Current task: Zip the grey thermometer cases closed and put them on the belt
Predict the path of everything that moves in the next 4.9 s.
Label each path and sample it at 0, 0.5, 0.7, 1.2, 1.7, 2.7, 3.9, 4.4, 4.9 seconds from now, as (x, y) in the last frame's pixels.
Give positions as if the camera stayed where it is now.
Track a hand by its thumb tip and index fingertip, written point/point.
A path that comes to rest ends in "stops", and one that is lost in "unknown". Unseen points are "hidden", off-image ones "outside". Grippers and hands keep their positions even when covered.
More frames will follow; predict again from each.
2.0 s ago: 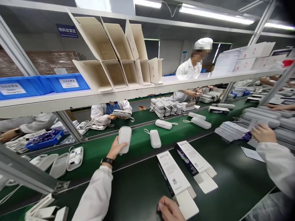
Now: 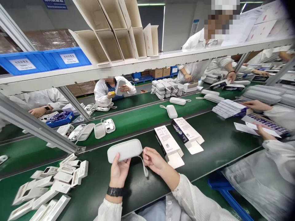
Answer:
grey zip thermometer case: (125, 150) (125, 146) (130, 126) (172, 115) stops
grey zip thermometer case: (82, 132) (82, 132) (82, 132) (82, 132) (92, 125) (122, 147) (112, 153) (111, 162) (125, 203)
left hand: (120, 152)/(119, 147) (123, 155)/(127, 150) (122, 153)/(124, 150) (109, 134)/(108, 135) (108, 129)/(106, 128) (124, 139)/(123, 137) (118, 151)/(118, 148) (121, 158)/(118, 156) (128, 208)/(133, 185)
right hand: (143, 151)/(145, 154) (136, 144)/(137, 144) (136, 122)/(138, 122) (128, 122)/(131, 120) (131, 124)/(132, 125) (131, 141)/(133, 135) (129, 161)/(129, 159) (135, 162)/(136, 165) (139, 161)/(141, 164)

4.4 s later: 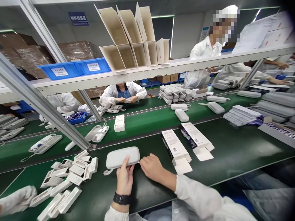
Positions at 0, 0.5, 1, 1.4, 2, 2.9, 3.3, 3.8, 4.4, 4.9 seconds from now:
grey zip thermometer case: (123, 158) (136, 195) (129, 184) (124, 218) (128, 190) (139, 179) (155, 125) (175, 115) (210, 113) (210, 113)
grey zip thermometer case: (45, 144) (45, 144) (45, 144) (45, 144) (45, 144) (45, 144) (45, 144) (45, 144) (94, 119) (105, 115)
left hand: (130, 157)/(126, 155) (136, 204)/(141, 183) (132, 185)/(138, 176) outside/(139, 214) (131, 214)/(135, 190) (148, 191)/(145, 173) (138, 150)/(136, 144) (130, 127)/(125, 128) (112, 130)/(108, 130) (125, 135)/(126, 133)
right hand: (143, 162)/(144, 165) (147, 161)/(148, 165) (151, 162)/(153, 167) (145, 171)/(147, 175) (149, 171)/(149, 175) (154, 161)/(149, 154) (162, 116)/(164, 115) (178, 110)/(180, 111) (160, 141)/(158, 138) (139, 138)/(139, 139)

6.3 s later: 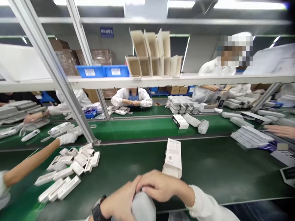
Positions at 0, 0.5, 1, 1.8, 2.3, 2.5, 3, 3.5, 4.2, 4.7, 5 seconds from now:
grey zip thermometer case: (143, 207) (143, 214) outside (134, 160) (131, 167) (130, 170) (131, 177) (131, 173) (131, 163) (150, 133) (151, 129)

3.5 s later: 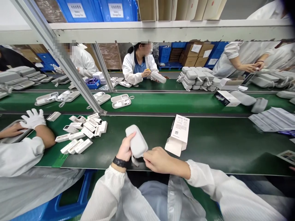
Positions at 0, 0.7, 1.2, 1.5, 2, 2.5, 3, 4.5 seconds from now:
grey zip thermometer case: (137, 141) (137, 133) (157, 107) (159, 103) (162, 97) stops
grey zip thermometer case: (99, 98) (99, 98) (99, 98) (99, 98) (117, 90) (139, 128) (135, 120) (130, 118)
right hand: (146, 160)/(148, 162) (151, 136)/(151, 138) (157, 102)/(159, 100) (156, 104)/(158, 101) (151, 119)/(147, 118) (160, 123)/(144, 128) (147, 121)/(143, 115) (142, 127)/(142, 133)

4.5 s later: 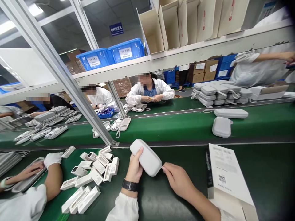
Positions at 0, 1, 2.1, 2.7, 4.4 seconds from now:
grey zip thermometer case: (146, 157) (153, 180) (155, 162) (240, 118) (240, 118)
grey zip thermometer case: (101, 129) (101, 129) (101, 129) (101, 129) (147, 157)
left hand: (142, 147)/(142, 146) (157, 167)/(159, 160) (150, 151)/(151, 149) (148, 149)/(150, 153) (148, 152)/(150, 151)
right hand: (163, 169)/(165, 178) (168, 171)/(171, 179) (163, 170)/(162, 156) (165, 128)/(170, 124) unknown

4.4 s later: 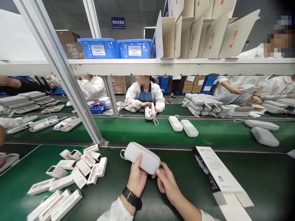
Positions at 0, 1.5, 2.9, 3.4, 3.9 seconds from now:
grey zip thermometer case: (142, 158) (148, 179) (169, 216) (160, 196) (152, 136)
left hand: (141, 153)/(142, 152) (152, 173)/(152, 163) outside (158, 205)/(166, 190) (150, 156)/(147, 152)

